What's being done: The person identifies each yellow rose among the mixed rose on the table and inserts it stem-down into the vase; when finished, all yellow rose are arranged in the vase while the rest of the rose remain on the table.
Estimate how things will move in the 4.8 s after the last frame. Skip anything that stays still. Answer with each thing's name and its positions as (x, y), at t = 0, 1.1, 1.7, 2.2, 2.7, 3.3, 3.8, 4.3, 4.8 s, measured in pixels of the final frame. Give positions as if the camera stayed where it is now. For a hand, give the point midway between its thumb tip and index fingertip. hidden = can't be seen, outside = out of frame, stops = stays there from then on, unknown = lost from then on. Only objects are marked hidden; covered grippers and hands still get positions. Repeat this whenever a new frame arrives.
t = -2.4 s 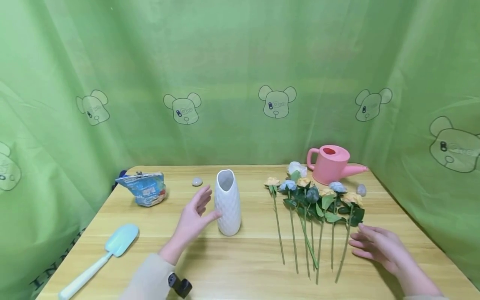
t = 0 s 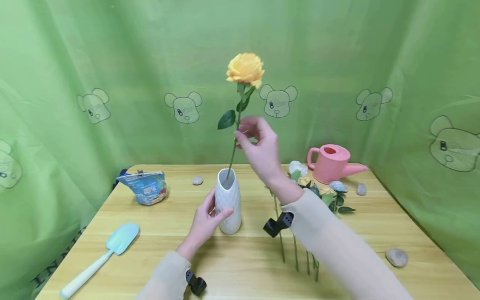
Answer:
yellow rose with leaves: (239, 110) (224, 186) stops
yellow rose with leaves: (324, 204) (324, 204) (324, 204) (321, 218) (323, 217) (324, 192) (299, 162) (263, 103) (240, 116)
right hand: (249, 130) (284, 192) (334, 216) (330, 227) (333, 228) (335, 206) (308, 178) (267, 129) (249, 141)

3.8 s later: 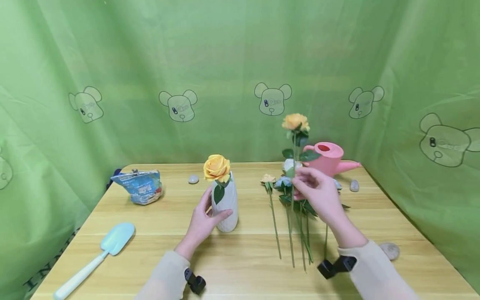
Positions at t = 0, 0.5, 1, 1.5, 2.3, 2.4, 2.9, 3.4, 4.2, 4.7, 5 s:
yellow rose with leaves: (295, 158) (259, 101) (236, 113) (227, 153) stops
yellow rose with leaves: (301, 210) (301, 210) (301, 210) (301, 210) (301, 210) (301, 210) (301, 210) (301, 205) (299, 188) (284, 142) (276, 120)
right hand: (303, 175) (263, 127) (245, 139) (245, 172) (295, 204) (301, 206) (313, 212) (310, 215) (309, 202) (289, 163) (275, 142)

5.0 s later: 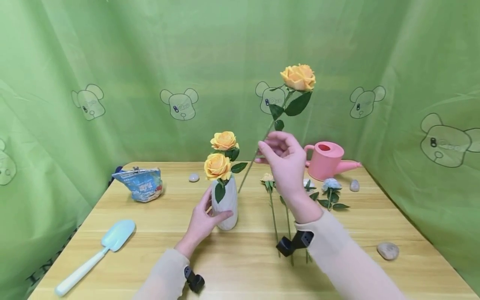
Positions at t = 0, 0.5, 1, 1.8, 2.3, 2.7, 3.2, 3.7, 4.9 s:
yellow rose with leaves: (275, 119) (269, 121) (251, 128) (241, 159) (233, 173) stops
yellow rose with bare stem: (273, 207) (273, 207) (273, 207) (273, 207) (273, 207) (273, 207) (272, 206) (273, 202) (301, 105)
right hand: (274, 141) (264, 138) (253, 148) (249, 174) (278, 193) (288, 207) (284, 211) (285, 207) (292, 129)

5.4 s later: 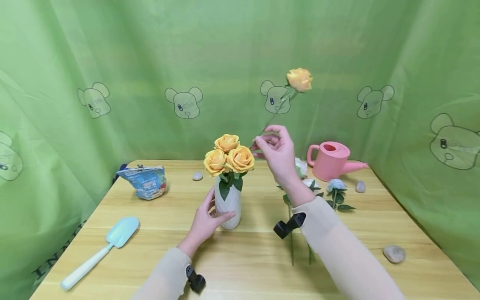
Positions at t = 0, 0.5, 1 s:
yellow rose with bare stem: (276, 112) (264, 131) (262, 140)
right hand: (271, 135) (261, 151) (272, 158)

